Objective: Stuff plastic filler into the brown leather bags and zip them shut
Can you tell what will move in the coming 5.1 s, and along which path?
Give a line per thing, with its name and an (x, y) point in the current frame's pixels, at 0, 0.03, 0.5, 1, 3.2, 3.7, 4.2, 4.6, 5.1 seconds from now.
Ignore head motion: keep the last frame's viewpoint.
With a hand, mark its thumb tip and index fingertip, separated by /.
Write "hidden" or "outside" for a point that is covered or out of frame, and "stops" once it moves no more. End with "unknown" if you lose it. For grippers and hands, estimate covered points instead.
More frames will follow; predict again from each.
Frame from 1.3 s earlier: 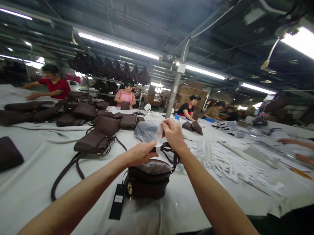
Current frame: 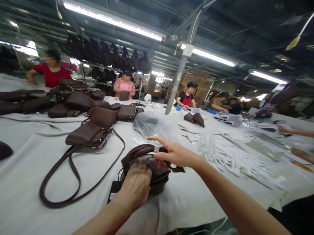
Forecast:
brown leather bag with black hang tag: (150, 175) (150, 174) (149, 177) (148, 175) (140, 171) (149, 173) (152, 174) (155, 176) (157, 176)
bundled brown strap with white tie: (150, 152) (150, 152) (143, 155) (145, 151) hidden hidden hidden hidden hidden
left hand: (149, 187)/(149, 177) (150, 187)/(149, 175) (150, 181)/(151, 173) (148, 175)/(154, 176) unknown
right hand: (155, 156)/(149, 142) (156, 156)/(149, 139) (154, 165)/(154, 154) (156, 156)/(161, 149) (147, 168)/(151, 171) (152, 169)/(146, 168) (165, 162)/(156, 158) (165, 163)/(160, 161) (162, 159)/(161, 162)

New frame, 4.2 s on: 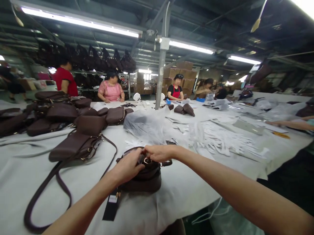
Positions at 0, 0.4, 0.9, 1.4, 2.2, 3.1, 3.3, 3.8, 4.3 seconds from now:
brown leather bag with black hang tag: (141, 175) (146, 175) (147, 176) (148, 176) (147, 180) (148, 174) (151, 172) (147, 180) (144, 182)
left hand: (143, 165)/(144, 159) (148, 169)/(150, 165) unknown
right hand: (152, 160)/(144, 158) (154, 161)/(149, 160) (151, 158)/(151, 160) (158, 162)/(159, 156) (160, 167)/(155, 164) (164, 163)/(161, 155) (165, 169)/(162, 162) (166, 173)/(166, 169) (167, 170)/(172, 163)

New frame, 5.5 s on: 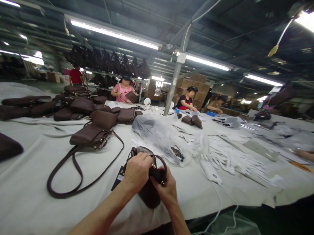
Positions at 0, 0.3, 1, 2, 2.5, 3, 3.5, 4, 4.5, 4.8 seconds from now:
brown leather bag with black hang tag: (149, 181) (156, 185) (162, 187) (159, 182) (155, 176) (159, 177) (156, 175) (155, 175) (163, 178) (162, 179)
left hand: (150, 163)/(150, 167) (151, 165)/(151, 168) (157, 170)/(155, 172) (157, 193)/(162, 190) (165, 202)/(168, 195) (158, 178)/(163, 176) (150, 177)/(156, 173) (152, 178)/(152, 167) (154, 165)/(155, 164) (155, 166)/(156, 163)
right hand: (153, 178)/(158, 174) (160, 182)/(165, 179) (177, 186)/(179, 181) (173, 171)/(173, 176) (168, 166)/(174, 166) (165, 163)/(170, 160) (161, 165)/(160, 156) (158, 165)/(156, 159) (177, 167)/(169, 163) (168, 168)/(164, 169)

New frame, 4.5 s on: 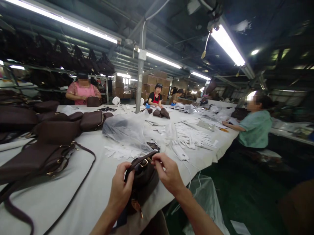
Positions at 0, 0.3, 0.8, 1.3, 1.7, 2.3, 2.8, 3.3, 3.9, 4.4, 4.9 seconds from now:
brown leather bag with black hang tag: (143, 179) (143, 181) (145, 178) (145, 179) (144, 181) (141, 181) (140, 183) (139, 182) (147, 175) (152, 180) (148, 176)
left hand: (133, 170)/(133, 168) (134, 170)/(134, 167) (134, 169)/(135, 167) (140, 175)/(143, 171) (146, 183)/(146, 181) (137, 180)/(143, 172) (142, 172)/(142, 176) (134, 169)/(135, 174) (135, 165)/(136, 170) (144, 165)/(145, 170) (132, 170)/(132, 176)
right hand: (154, 163)/(147, 162) (146, 167)/(144, 169) (152, 160)/(154, 165) (152, 157)/(151, 161) (150, 161)/(148, 165) (145, 170)/(148, 177) (146, 177)/(145, 177) (154, 173)/(151, 179) (156, 166)/(161, 146) (162, 170)/(159, 171) (166, 165)/(164, 169)

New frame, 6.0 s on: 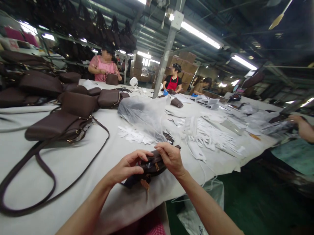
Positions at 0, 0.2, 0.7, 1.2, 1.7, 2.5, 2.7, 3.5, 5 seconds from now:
brown leather bag with black hang tag: (151, 167) (153, 165) (154, 169) (164, 167) (165, 171) (160, 163) (163, 166) (162, 167) (146, 161)
left hand: (144, 170)/(147, 163) (147, 174)/(151, 158) (155, 169)/(156, 161) (163, 174)/(165, 168) (164, 178)/(165, 171) (158, 168)/(161, 160) (158, 168)/(161, 160) (162, 171)/(164, 155) (145, 168)/(145, 148)
right hand: (160, 147)/(154, 149) (158, 146)/(154, 151) (161, 147)/(157, 150) (171, 170)/(176, 161) (175, 169)/(179, 168) (167, 158)/(169, 158) (170, 161)/(169, 157) (165, 161)/(168, 165) (145, 164)/(147, 158)

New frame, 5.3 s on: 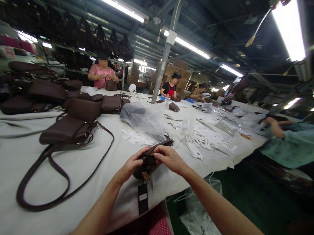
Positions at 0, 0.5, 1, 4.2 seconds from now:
brown leather bag with black hang tag: (150, 161) (153, 157) (152, 158) (214, 117)
right hand: (155, 155)/(154, 157) (154, 155)/(153, 158) (153, 156)/(152, 158) (175, 138)/(173, 138)

